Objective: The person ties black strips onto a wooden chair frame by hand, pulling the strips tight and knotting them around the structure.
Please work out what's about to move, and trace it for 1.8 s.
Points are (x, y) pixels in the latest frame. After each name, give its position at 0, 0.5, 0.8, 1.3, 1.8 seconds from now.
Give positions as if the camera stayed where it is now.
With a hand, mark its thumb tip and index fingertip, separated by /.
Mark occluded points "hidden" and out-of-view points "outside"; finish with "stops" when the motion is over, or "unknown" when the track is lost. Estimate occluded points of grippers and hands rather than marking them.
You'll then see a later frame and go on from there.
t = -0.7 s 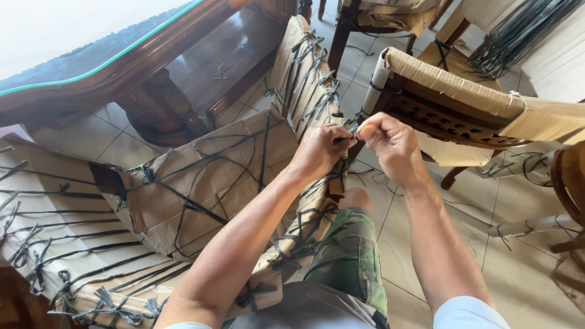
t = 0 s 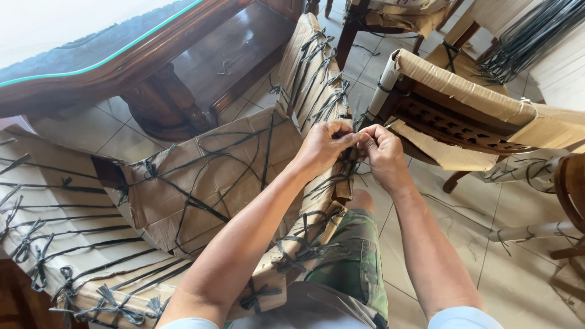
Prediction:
left hand: (356, 138)/(357, 137) (352, 131)/(350, 129) (346, 134)/(339, 118) (346, 140)/(345, 122) (343, 142)/(347, 136)

